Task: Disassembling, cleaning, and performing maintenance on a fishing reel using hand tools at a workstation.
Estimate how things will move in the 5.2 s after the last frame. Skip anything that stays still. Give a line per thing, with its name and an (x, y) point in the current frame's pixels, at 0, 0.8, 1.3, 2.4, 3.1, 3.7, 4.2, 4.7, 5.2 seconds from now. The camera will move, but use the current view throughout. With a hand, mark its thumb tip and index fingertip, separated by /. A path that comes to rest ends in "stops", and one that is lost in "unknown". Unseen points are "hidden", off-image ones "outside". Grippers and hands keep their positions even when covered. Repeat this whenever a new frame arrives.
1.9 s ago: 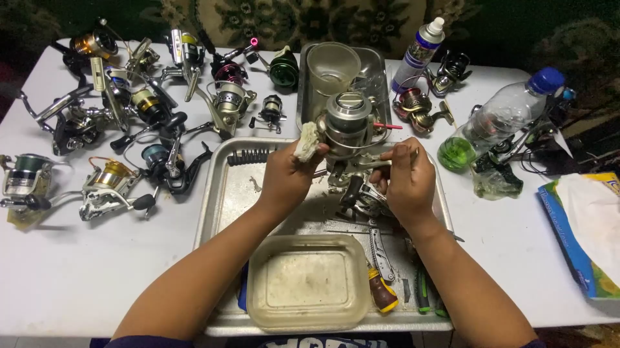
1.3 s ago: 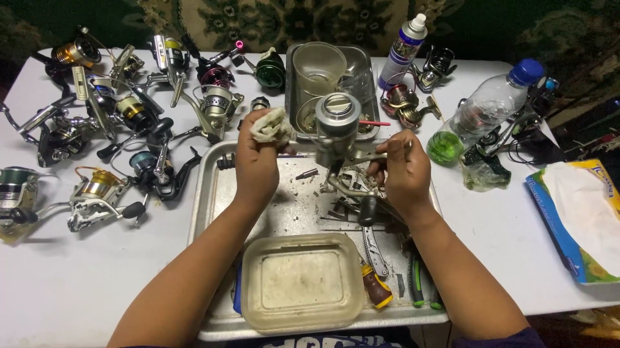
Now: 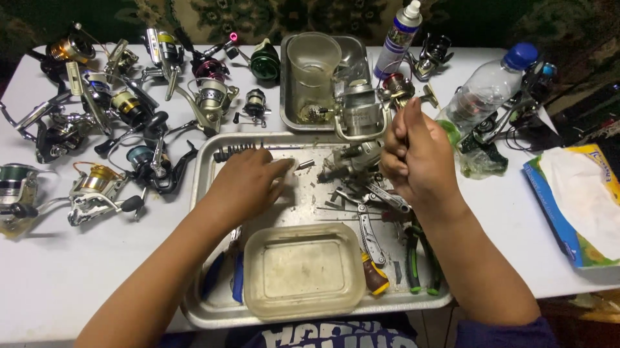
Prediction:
silver spinning fishing reel: (361, 130) (367, 137) (378, 141) (487, 85) (473, 83) (463, 91) (396, 110) (386, 124) (426, 112)
left hand: (281, 188)/(286, 169) (294, 138)/(299, 131) (310, 136)/(312, 128) (245, 170)/(250, 167) (249, 183)/(255, 177) (266, 196)/(269, 192) (315, 163)/(318, 140) (323, 119)/(328, 112) (247, 110)/(257, 102)
right hand: (417, 98)/(398, 134) (433, 119)/(415, 164) (457, 139)/(429, 185) (619, 169)/(559, 198) (600, 162)/(548, 181) (590, 157)/(530, 184) (493, 154)/(450, 188) (465, 149)/(433, 185) (529, 158)/(480, 194)

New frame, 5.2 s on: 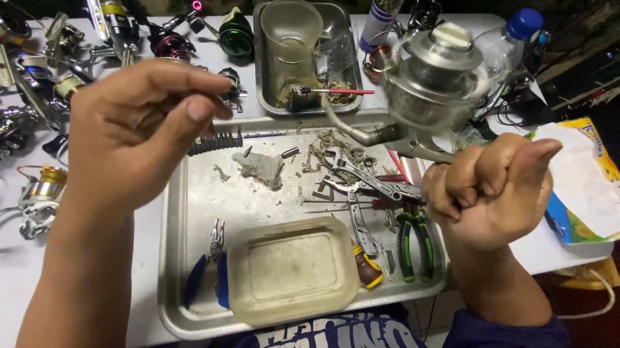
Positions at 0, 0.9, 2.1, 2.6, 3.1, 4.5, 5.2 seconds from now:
silver spinning fishing reel: (428, 97) (441, 88) (412, 90) (342, 115) (313, 99) (347, 105) (316, 122)
crumpled white cleaning rag: (261, 168) (261, 168) (270, 133) hidden hidden (307, 130) (308, 148)
left hand: (210, 103)/(223, 92) (248, 148)/(255, 137) (263, 141)/(268, 131) (326, 139)/(336, 148) (310, 114)/(315, 132) (305, 129)/(311, 129) (306, 154)/(318, 146)
right hand: (554, 155)/(488, 192) (576, 144)/(507, 179) (572, 122)/(503, 166) (474, 95)/(446, 149) (428, 80)/(403, 121) (406, 89)/(382, 118) (381, 87)/(364, 116)

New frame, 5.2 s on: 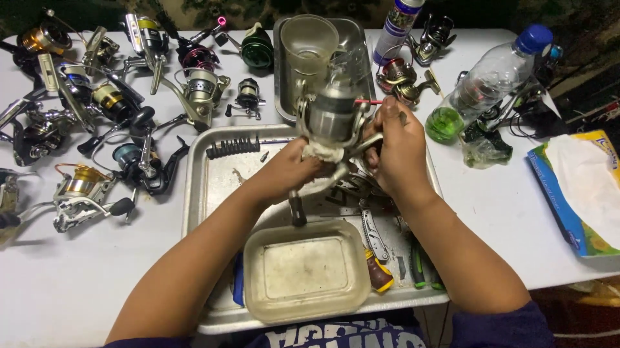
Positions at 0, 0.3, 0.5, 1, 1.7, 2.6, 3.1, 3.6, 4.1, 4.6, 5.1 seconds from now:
silver spinning fishing reel: (331, 128) (333, 111) (342, 113) (358, 92) (350, 101) (297, 134) (302, 136) (289, 122) (277, 122) (298, 124) (323, 141)
crumpled white cleaning rag: (323, 152) (294, 125) (295, 121) (303, 118) (312, 110) (339, 127) (356, 137) (319, 107) (327, 137) (350, 128) (363, 136)
left hand: (321, 157)/(332, 151) (307, 138)/(311, 145) (305, 117)/(313, 95) (294, 131)/(303, 110) (303, 126)/(318, 122) (316, 149)/(330, 152) (319, 151)/(319, 129) (317, 121)/(317, 135) (295, 110)/(310, 114) (327, 141)/(325, 136) (330, 142)/(347, 166)
right hand: (394, 95)/(377, 122) (406, 96)/(383, 118) (422, 98)/(393, 118) (422, 101)/(401, 113) (422, 102)/(398, 118) (326, 143)/(325, 116) (346, 133)/(345, 134) (327, 144)/(317, 125) (335, 140)/(330, 135) (341, 134)/(331, 133) (362, 136)/(369, 125)

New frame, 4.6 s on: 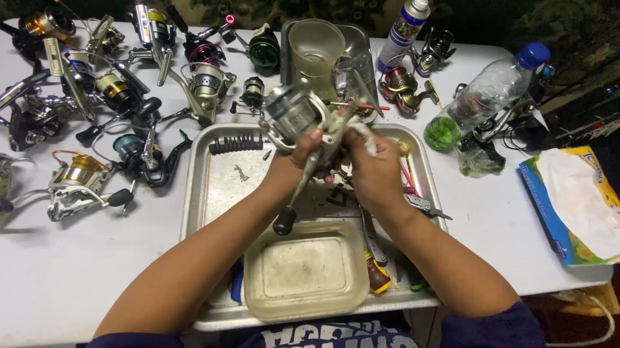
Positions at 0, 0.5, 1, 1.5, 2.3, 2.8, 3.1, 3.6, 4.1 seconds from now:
silver spinning fishing reel: (305, 124) (330, 141) (321, 135) (306, 120) (323, 142) (317, 126) (304, 120) stops
crumpled white cleaning rag: (356, 130) (370, 139) (360, 128) (404, 93) (414, 87) (382, 108) (385, 121) (337, 129) (336, 126)
left hand: (335, 141)/(330, 137) (337, 142)/(352, 168) (334, 131)/(346, 157) (315, 129)/(317, 121) (347, 162)/(341, 151) (340, 149)/(325, 135) (322, 130)/(308, 129) (326, 129)/(318, 135) (338, 130)/(332, 128)
right hand: (347, 135)/(338, 134) (369, 138)/(376, 128) (370, 120)/(360, 108) (413, 129)/(413, 70) (388, 127)/(388, 103) (362, 140)/(346, 135) (381, 134)/(390, 126) (341, 137)/(338, 140) (331, 146)/(329, 147)

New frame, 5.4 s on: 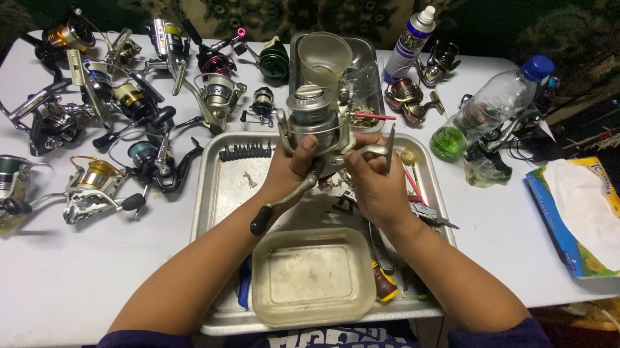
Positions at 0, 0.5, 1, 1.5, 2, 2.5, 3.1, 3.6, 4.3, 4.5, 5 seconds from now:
silver spinning fishing reel: (316, 135) (319, 136) (319, 142) (322, 142) (313, 136) (317, 135) (322, 145) (333, 157) (328, 160) stops
crumpled white cleaning rag: (349, 152) (344, 162) (338, 161) (347, 167) (333, 158) hidden hidden hidden hidden hidden hidden
left hand: (334, 146)/(319, 124) (325, 136)/(317, 141) (333, 151)/(319, 110) (320, 141)/(322, 136) (322, 124)/(324, 120) (280, 121)/(320, 136) (328, 141)/(324, 131) (348, 168)/(338, 139) (342, 176)/(338, 143) (344, 183)/(334, 134) (338, 183)/(337, 141)
right hand: (345, 151)/(348, 134) (340, 164)/(346, 158) (337, 156)/(347, 154) (330, 167)/(353, 168) (325, 166)/(331, 157) (372, 137)/(377, 128) (354, 159)/(361, 142) (365, 150)/(365, 140) (363, 151)/(338, 132) (366, 157)/(342, 122) (360, 155)/(351, 139)

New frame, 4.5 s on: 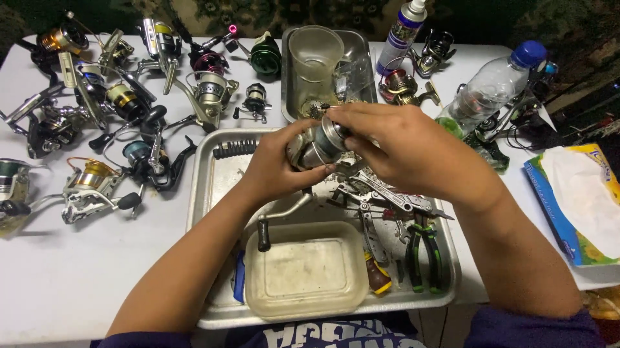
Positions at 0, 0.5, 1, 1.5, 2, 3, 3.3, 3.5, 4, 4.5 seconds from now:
silver spinning fishing reel: (316, 150) (314, 150) (316, 144) (288, 120) (287, 119) (275, 123) (276, 117) (278, 119) (271, 121) (273, 122)
crumpled white cleaning rag: hidden hidden hidden (323, 97) (324, 111) (320, 149) (317, 151) (315, 152) (311, 155) (306, 157)
left hand: (332, 175)/(321, 127) (325, 175)/(324, 134) (330, 166)/(323, 138) (287, 125)/(288, 111) (277, 111)/(281, 109) (245, 106)/(268, 100) (248, 99)/(277, 96) (251, 102)/(281, 98) (242, 107)/(272, 102) (237, 104)/(286, 105)
right hand: (350, 148)/(326, 114) (342, 147)/(331, 130) (332, 119)/(318, 102) (321, 116)/(328, 81) (326, 106)/(323, 88) (295, 147)/(293, 149) (301, 145)/(302, 145) (310, 142)/(314, 147) (300, 151)/(303, 162) (302, 167)/(294, 164)

